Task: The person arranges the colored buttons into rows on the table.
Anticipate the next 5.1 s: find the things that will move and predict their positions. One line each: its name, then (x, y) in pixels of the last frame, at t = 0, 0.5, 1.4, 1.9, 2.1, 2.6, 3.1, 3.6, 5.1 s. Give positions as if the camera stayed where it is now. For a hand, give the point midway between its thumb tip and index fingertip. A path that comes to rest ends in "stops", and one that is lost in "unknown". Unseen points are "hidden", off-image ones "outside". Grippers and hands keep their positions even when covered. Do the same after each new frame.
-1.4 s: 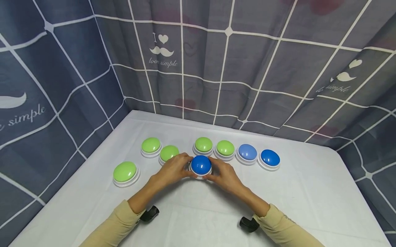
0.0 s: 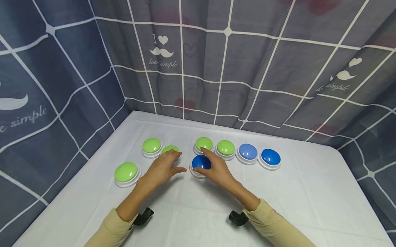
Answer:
green button with white base: (170, 152) (170, 152) (170, 155) (183, 149) (197, 147) (224, 158) (228, 164) (228, 167) (228, 169)
left hand: (181, 164) (163, 167) (163, 165) (176, 154) (189, 152) (216, 164) (219, 170) (218, 173) (198, 161)
right hand: (195, 160) (173, 155) (172, 159) (187, 151) (200, 150) (228, 162) (231, 168) (230, 171) (221, 162)

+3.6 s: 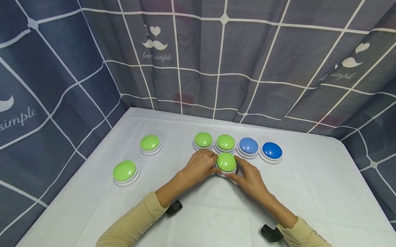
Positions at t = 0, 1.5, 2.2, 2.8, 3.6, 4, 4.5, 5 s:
green button with white base: (126, 172) (126, 172) (126, 172) (126, 172) (129, 169) (163, 160) (219, 162) (251, 166)
left hand: (217, 170) (197, 158) (116, 173) (113, 180) (121, 177) (155, 167) (212, 166) (244, 170)
right hand: (229, 167) (220, 158) (148, 170) (131, 176) (131, 170) (168, 162) (224, 165) (258, 171)

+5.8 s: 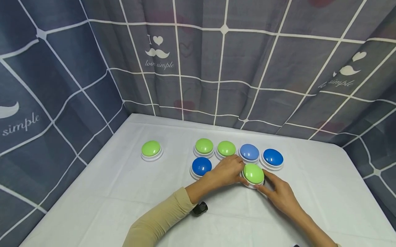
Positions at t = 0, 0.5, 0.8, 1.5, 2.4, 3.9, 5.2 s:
green button with white base: (151, 150) (151, 150) (151, 150) (151, 150) (150, 149) (211, 157) (280, 180)
left hand: (244, 181) (244, 180) (235, 170) (152, 142) (141, 155) (205, 165) (272, 184)
right hand: (259, 179) (259, 179) (252, 171) (180, 146) (154, 151) (216, 159) (287, 185)

